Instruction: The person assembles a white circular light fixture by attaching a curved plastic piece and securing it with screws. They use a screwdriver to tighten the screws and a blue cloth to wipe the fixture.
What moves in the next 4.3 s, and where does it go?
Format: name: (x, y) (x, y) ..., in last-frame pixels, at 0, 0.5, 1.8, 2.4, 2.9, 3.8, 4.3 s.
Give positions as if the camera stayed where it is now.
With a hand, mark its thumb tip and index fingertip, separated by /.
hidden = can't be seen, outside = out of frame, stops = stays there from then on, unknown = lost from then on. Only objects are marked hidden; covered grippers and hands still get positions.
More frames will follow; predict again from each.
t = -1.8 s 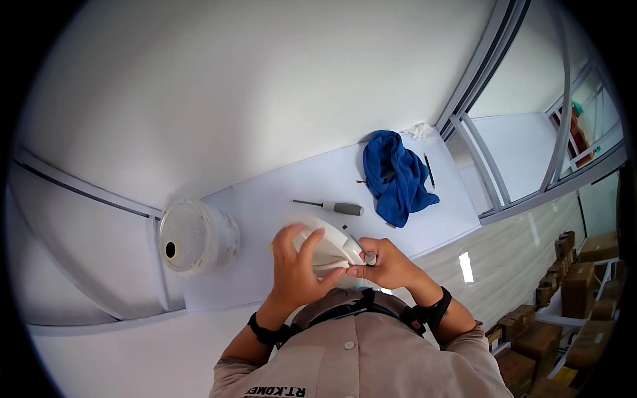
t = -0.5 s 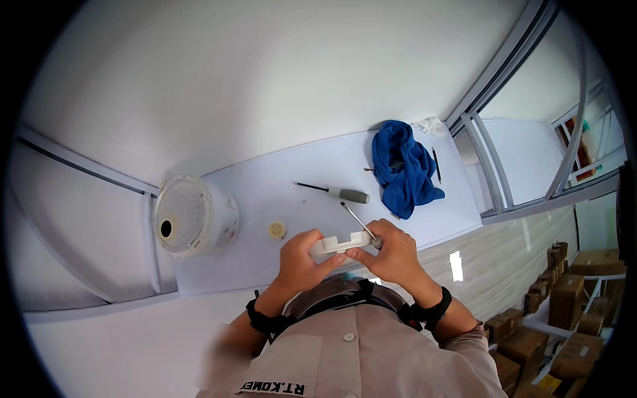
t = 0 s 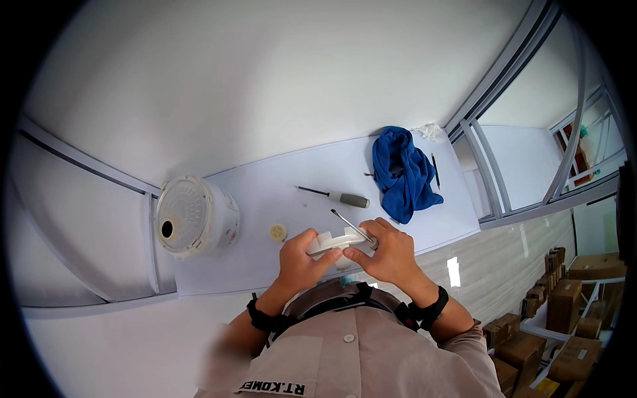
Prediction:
round white plastic lid: (339, 244) (331, 234) (340, 236) (351, 187) (344, 192) (337, 197) (348, 205)
curved white plastic handle: (342, 261) (321, 250) (340, 260) (370, 215) (372, 213) (349, 228) hidden
flathead screwdriver with gray handle: (360, 233) (390, 220) (414, 234) (379, 223) (374, 227) (384, 219) (397, 216)
left hand: (339, 252)/(321, 248) (287, 217)/(296, 206) (312, 269)/(309, 251) (337, 249)/(323, 228) (336, 251)/(323, 230) (319, 260)/(287, 205) (336, 239)/(292, 217)
right hand: (347, 252)/(360, 232) (367, 237)/(367, 222) (377, 239)/(396, 200) (358, 238)/(354, 209) (351, 244)/(352, 223) (372, 225)/(356, 215) (411, 198)/(370, 198)

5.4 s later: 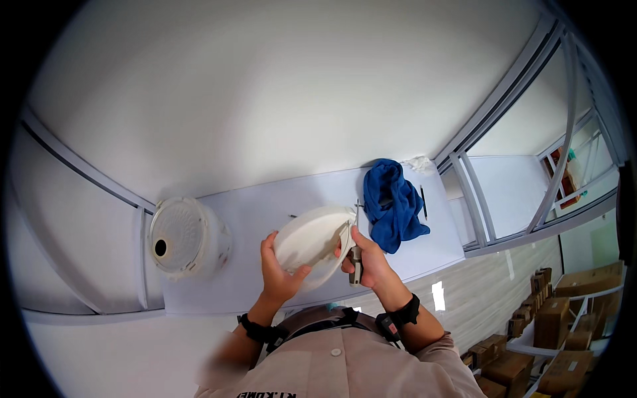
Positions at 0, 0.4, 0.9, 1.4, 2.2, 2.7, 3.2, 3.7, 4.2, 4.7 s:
round white plastic lid: (312, 244) (312, 244) (294, 227) (286, 227) (290, 231) stops
curved white plastic handle: (336, 264) (353, 277) (357, 271) (347, 258) (345, 242) (351, 269) (350, 293) (344, 278) (330, 281) (333, 272)
flathead screwdriver with gray handle: (356, 251) (366, 257) (385, 253) (383, 252) (367, 248) (387, 263) (383, 285) (378, 270) (379, 280) (389, 274)
left hand: (309, 263)/(276, 233) (293, 255)/(277, 250) (282, 241)/(271, 246) (265, 228)/(257, 230) (345, 254)/(341, 234) (340, 277)/(343, 266) (336, 302)/(338, 292) (333, 275)/(336, 281) (330, 266)/(340, 280) (323, 266)/(340, 267)
right hand: (355, 225)/(338, 240) (358, 239)/(348, 259) (399, 237)/(364, 244) (391, 247)/(366, 238) (376, 238)/(352, 228) (358, 286)/(356, 250) (355, 306)/(352, 286) (356, 285)/(348, 250) (342, 291)/(354, 267) (356, 270)/(373, 255)

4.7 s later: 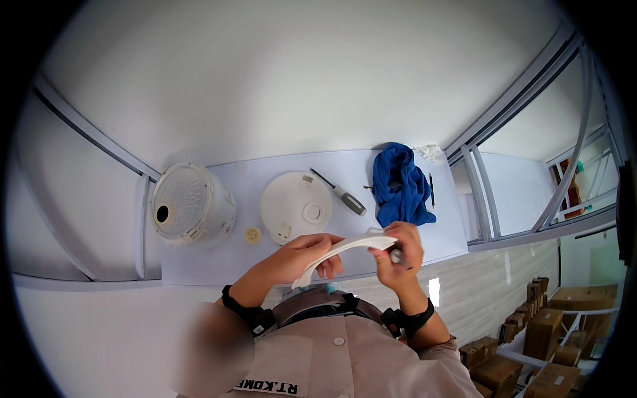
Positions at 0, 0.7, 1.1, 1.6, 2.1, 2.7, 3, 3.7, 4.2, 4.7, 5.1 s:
curved white plastic handle: (338, 248) (344, 228) (338, 266) (334, 277) (338, 253) (338, 250) (344, 231) (341, 238) (333, 238) (347, 260) (338, 255)
flathead screwdriver with gray handle: (396, 255) (408, 252) (350, 281) (345, 296) (359, 275) (353, 268) (395, 267) (393, 273) (368, 249) (359, 260) (352, 269)
left hand: (329, 241)/(346, 244) (323, 248)/(313, 226) (336, 277)/(336, 255) (332, 286)/(336, 266) (321, 265)/(322, 242) (325, 259)/(329, 238) (311, 245)/(303, 222) (316, 247)/(308, 233) (326, 248)/(317, 232) (347, 265)/(350, 249) (325, 259)/(329, 249)
right hand: (363, 247)/(382, 233) (379, 247)/(394, 234) (353, 270)/(350, 250) (351, 278)/(344, 264) (360, 272)/(361, 248) (353, 259)/(359, 241) (373, 258)/(390, 235) (367, 262)/(383, 250) (352, 252)/(359, 236) (325, 277)/(319, 262) (332, 276)/(334, 255)

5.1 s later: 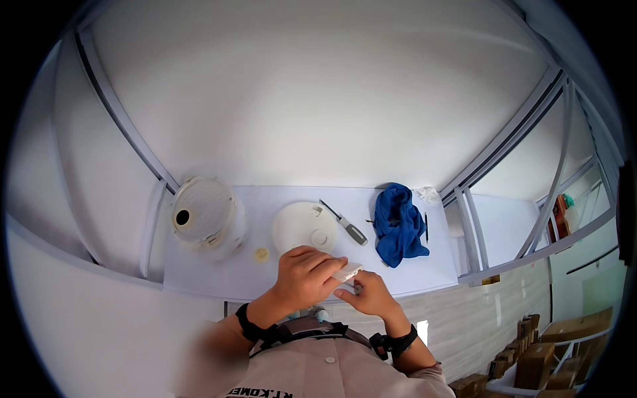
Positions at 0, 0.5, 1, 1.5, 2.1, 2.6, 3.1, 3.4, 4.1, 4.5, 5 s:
round white plastic lid: (305, 229) (305, 229) (305, 229) (305, 229) (305, 229) (305, 229) (307, 234) (308, 233) (308, 239) (320, 241) (329, 238)
curved white plastic handle: (345, 272) (344, 276) (344, 272) (345, 280) (353, 284) (379, 262) (366, 273) (356, 271) (360, 261) (360, 258) (354, 256)
flathead screwdriver with gray handle: (355, 288) (371, 291) (401, 294) (398, 286) (370, 290) (396, 265) (380, 279) (370, 277) (369, 265) (366, 260) (359, 260)
left hand: (336, 271)/(342, 261) (343, 284)/(343, 269) (321, 296)/(318, 266) (315, 292)/(319, 271) (330, 282)/(334, 247) (293, 237)/(271, 227) (296, 245)/(271, 232) (297, 245)/(274, 227) (294, 249)/(291, 234) (304, 260)/(297, 234) (317, 269)/(318, 253)
right hand: (336, 293)/(339, 275) (347, 288)/(360, 275) (374, 287)/(393, 274) (412, 271)/(380, 279) (356, 302)/(344, 277) (374, 277)/(372, 256) (361, 288)/(360, 269) (351, 284)/(350, 270) (355, 266)/(356, 256) (351, 262)/(357, 247) (347, 261)/(369, 232)

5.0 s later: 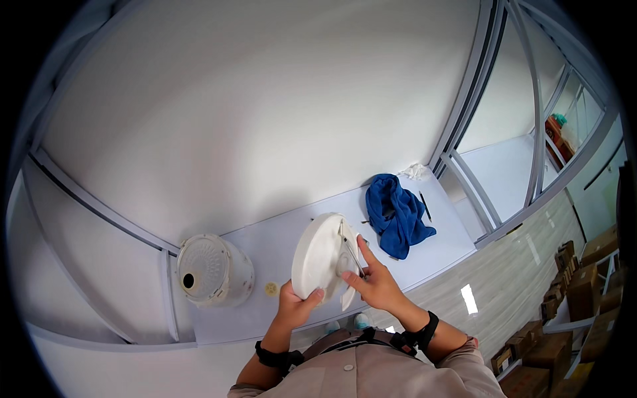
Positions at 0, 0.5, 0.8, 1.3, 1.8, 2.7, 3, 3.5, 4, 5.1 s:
round white plastic lid: (320, 259) (324, 256) (318, 256) (317, 259) (318, 254) (319, 264) (327, 281) (328, 273) (330, 277) (336, 292)
curved white plastic handle: (351, 267) (347, 256) (339, 253) (338, 256) (341, 253) (333, 289) (334, 309) (333, 300) (333, 285) (348, 316)
flathead screwdriver with gray handle: (358, 269) (352, 266) (344, 264) (345, 262) (351, 256) (383, 253) (390, 268) (394, 271) (389, 267) (412, 275)
left hand: (321, 290)/(318, 275) (331, 291)/(326, 273) (323, 287)/(320, 271) (322, 282)/(320, 267) (333, 294)/(323, 266) (299, 311)/(293, 268) (292, 322)/(292, 282) (285, 306)/(284, 283) (283, 295)/(289, 277) (304, 324)/(300, 302)
right hand: (345, 275)/(360, 237) (337, 271)/(357, 231) (328, 272)/(352, 229) (331, 268)/(351, 231) (332, 263)/(350, 234) (362, 261)/(364, 233) (377, 290)/(369, 271) (379, 280)/(373, 270) (374, 261)/(367, 263) (397, 291)/(389, 270)

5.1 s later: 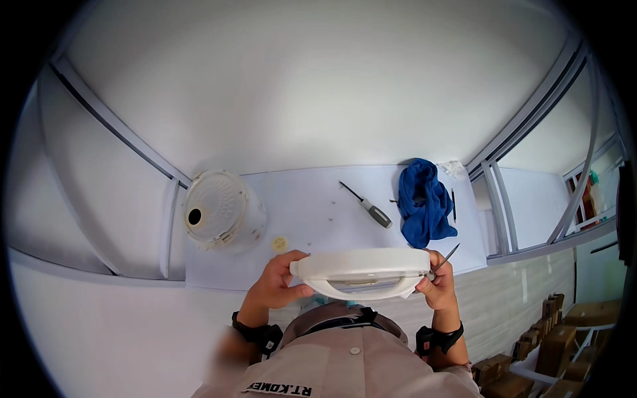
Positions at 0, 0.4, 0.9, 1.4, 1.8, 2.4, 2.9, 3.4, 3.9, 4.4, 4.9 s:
round white plastic lid: (361, 269) (356, 272) (356, 267) (357, 269) (356, 262) (353, 277) (346, 276) (352, 264) (356, 256) (357, 253) (357, 250)
curved white plastic handle: (360, 296) (356, 298) (355, 293) (356, 295) (354, 282) (365, 287) (354, 294) (356, 282) (357, 274) (359, 270) (358, 267)
flathead screwdriver with gray handle: (434, 272) (428, 272) (422, 269) (426, 273) (395, 266) (389, 252) (359, 259) (378, 251) (382, 245) (383, 243) (381, 237)
left hand: (312, 293)/(314, 268) (321, 308)/(323, 281) (321, 301)/(322, 273) (316, 291)/(318, 254) (345, 284)/(341, 228) (348, 303)/(330, 263) (350, 293)/(335, 277) (351, 281)/(337, 272) (352, 268)/(341, 262) (355, 265)/(339, 260) (354, 263)/(338, 258)
right hand: (417, 284)/(411, 259) (414, 282)/(407, 257) (406, 283)/(405, 268) (400, 297)/(412, 278) (372, 286)/(388, 268) (370, 278)/(372, 258) (350, 286)/(358, 268) (360, 273)/(368, 254) (364, 266)/(370, 249) (365, 263)/(371, 248) (364, 260)/(369, 244)

